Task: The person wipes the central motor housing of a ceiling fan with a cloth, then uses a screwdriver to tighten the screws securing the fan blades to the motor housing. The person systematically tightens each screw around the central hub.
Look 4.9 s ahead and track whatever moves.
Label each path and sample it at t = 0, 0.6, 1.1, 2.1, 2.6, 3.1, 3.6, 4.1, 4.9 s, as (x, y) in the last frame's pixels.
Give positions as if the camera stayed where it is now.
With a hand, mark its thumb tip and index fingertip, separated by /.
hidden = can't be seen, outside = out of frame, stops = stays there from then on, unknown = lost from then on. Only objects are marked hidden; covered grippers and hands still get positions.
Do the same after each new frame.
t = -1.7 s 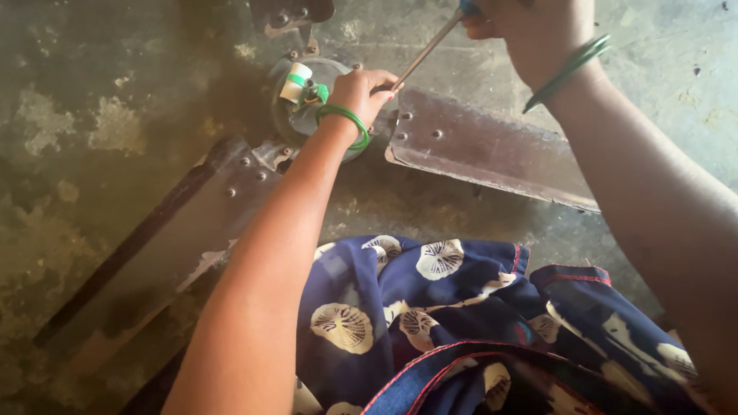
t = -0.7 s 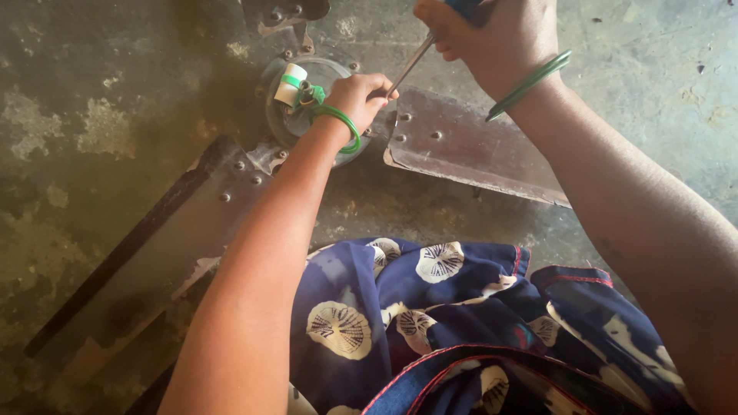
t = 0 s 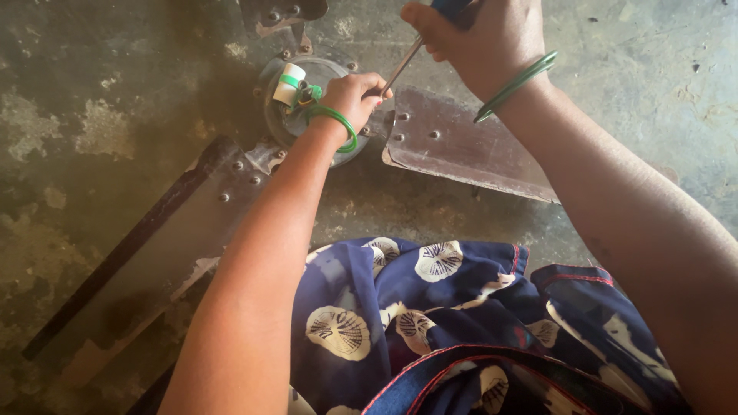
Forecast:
blue-handled screwdriver: (424, 35) (427, 38) (418, 24) (390, 65) (405, 48) (370, 64) (389, 42) (384, 54) (361, 46)
left hand: (381, 101)/(385, 93) (379, 102)/(383, 95) (406, 90)/(393, 29) (396, 84)/(396, 78) (347, 143)/(354, 119) (346, 141)/(354, 118) (390, 119)/(373, 58) (416, 49)/(405, 42) (385, 31)/(374, 38)
right hand: (415, 15)/(436, 25) (387, 43)/(426, 39) (380, 49)/(409, 24) outside outside outside outside outside outside/(353, 22)

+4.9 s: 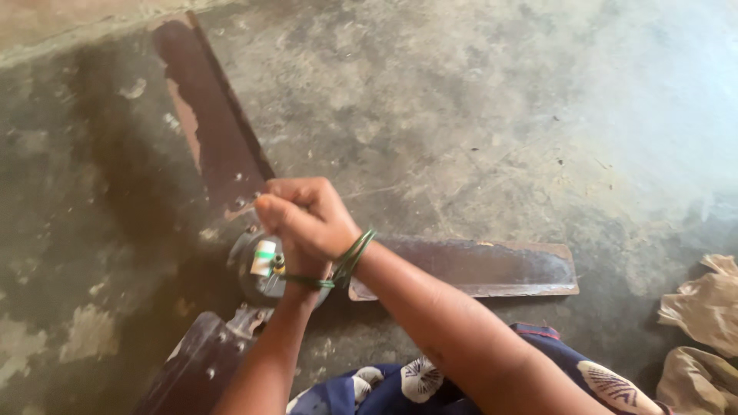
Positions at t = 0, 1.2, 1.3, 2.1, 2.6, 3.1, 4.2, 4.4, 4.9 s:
blue-handled screwdriver: (291, 225) (262, 243) (274, 233) (283, 221) (271, 258) (249, 268) (274, 244) (275, 239) (275, 238)
three-blade brown ceiling fan: (277, 267) (281, 274) (283, 269) (287, 264) (276, 256) (279, 249) (277, 244) (278, 248) (281, 262)
left hand: (310, 202)/(304, 207) (321, 284)/(313, 253) (322, 289)/(314, 255) (317, 293)/(308, 268) (319, 283)/(310, 262) (314, 288)/(308, 271) (300, 281)/(278, 266) (293, 282)/(271, 265) (279, 280)/(225, 244)
right hand: (262, 200)/(276, 224) (220, 261)/(243, 260) (228, 256)/(249, 255) (240, 227)/(266, 242) (231, 272)/(253, 278) (217, 310)/(246, 308) (234, 257)/(263, 259) (235, 253)/(259, 258) (239, 252)/(265, 253)

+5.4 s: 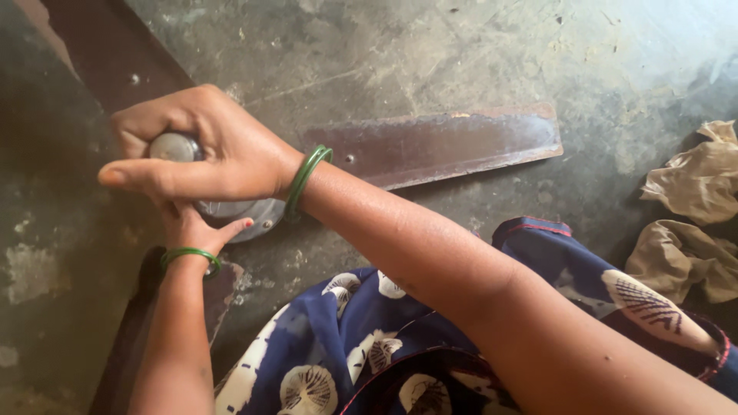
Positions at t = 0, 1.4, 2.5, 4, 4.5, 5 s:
blue-handled screwdriver: (174, 149) (289, 90) (265, 111) (251, 125) (250, 130) (245, 136)
left hand: (252, 223)/(167, 167) (258, 215)/(170, 185) stops
right hand: (117, 178)/(170, 179) (264, 2)/(283, 59) (199, 32)/(244, 73) (158, 71)/(228, 103) (154, 81)/(231, 110) (148, 94)/(223, 118)

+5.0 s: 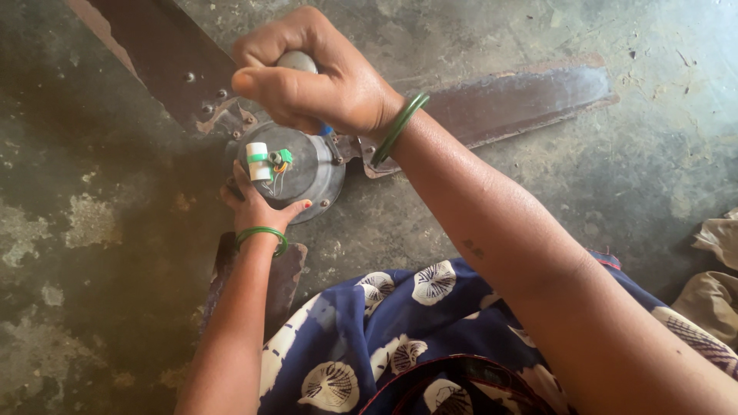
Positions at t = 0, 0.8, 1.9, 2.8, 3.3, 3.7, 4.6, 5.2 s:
blue-handled screwdriver: (324, 128) (322, 130) (324, 88) (310, 147) (313, 85) (358, 112) (313, 131) (290, 127)
right hand: (245, 79)/(306, 107) (238, 84)/(300, 117) (276, 94)/(323, 123) (261, 164)/(289, 169) (270, 113)/(293, 126) (318, 122)/(354, 148) (273, 146)/(299, 153) (242, 153)/(188, 165)

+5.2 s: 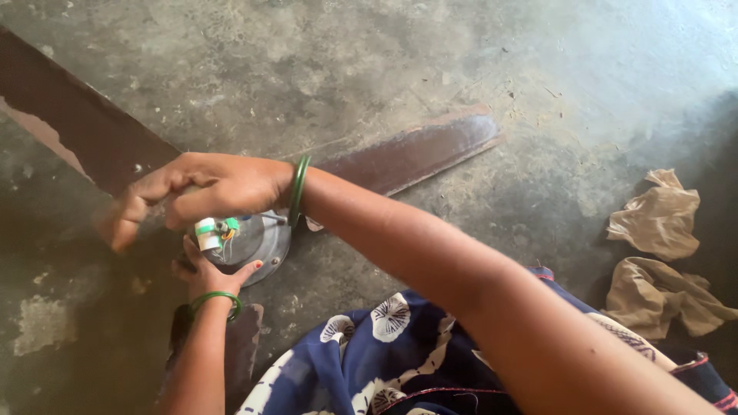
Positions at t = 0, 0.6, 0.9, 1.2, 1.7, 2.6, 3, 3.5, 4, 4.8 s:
blue-handled screwdriver: (219, 198) (232, 191) (240, 194) (219, 200) (225, 183) (250, 208) (287, 201) (310, 191) (303, 201) (178, 155)
left hand: (260, 265)/(179, 236) (260, 265)/(178, 236) (260, 265)/(174, 236) (260, 270)/(183, 242) (262, 270)/(173, 242) (271, 275)/(182, 250) (263, 268)/(183, 235) (252, 271)/(186, 229) (258, 264)/(184, 220) (248, 271)/(186, 212)
right hand: (178, 227)/(129, 244) (196, 188)/(214, 209) (207, 190)/(218, 212) (190, 231)/(194, 234) (175, 206)/(199, 218) (212, 222)/(229, 235) (243, 211)/(274, 223) (313, 145)/(339, 175) (296, 169)/(321, 188) (142, 79)/(174, 117)

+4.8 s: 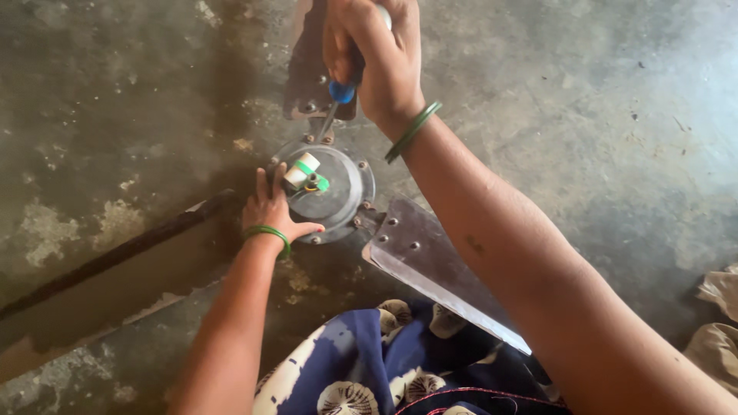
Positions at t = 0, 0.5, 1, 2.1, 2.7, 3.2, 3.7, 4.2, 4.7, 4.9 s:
blue-handled screwdriver: (341, 90) (328, 72) (331, 73) (318, 74) (315, 81) (310, 58) (301, 51) (303, 69) (254, 10) (253, 20)
left hand: (320, 231)/(278, 160) (326, 232)/(282, 160) (327, 231)/(281, 160) (329, 230)/(282, 160) stops
right hand: outside/(349, 50) outside/(326, 31) outside/(330, 35) outside/(311, 14) outside/(311, 0) outside outside outside/(238, 14) outside outside/(223, 14)

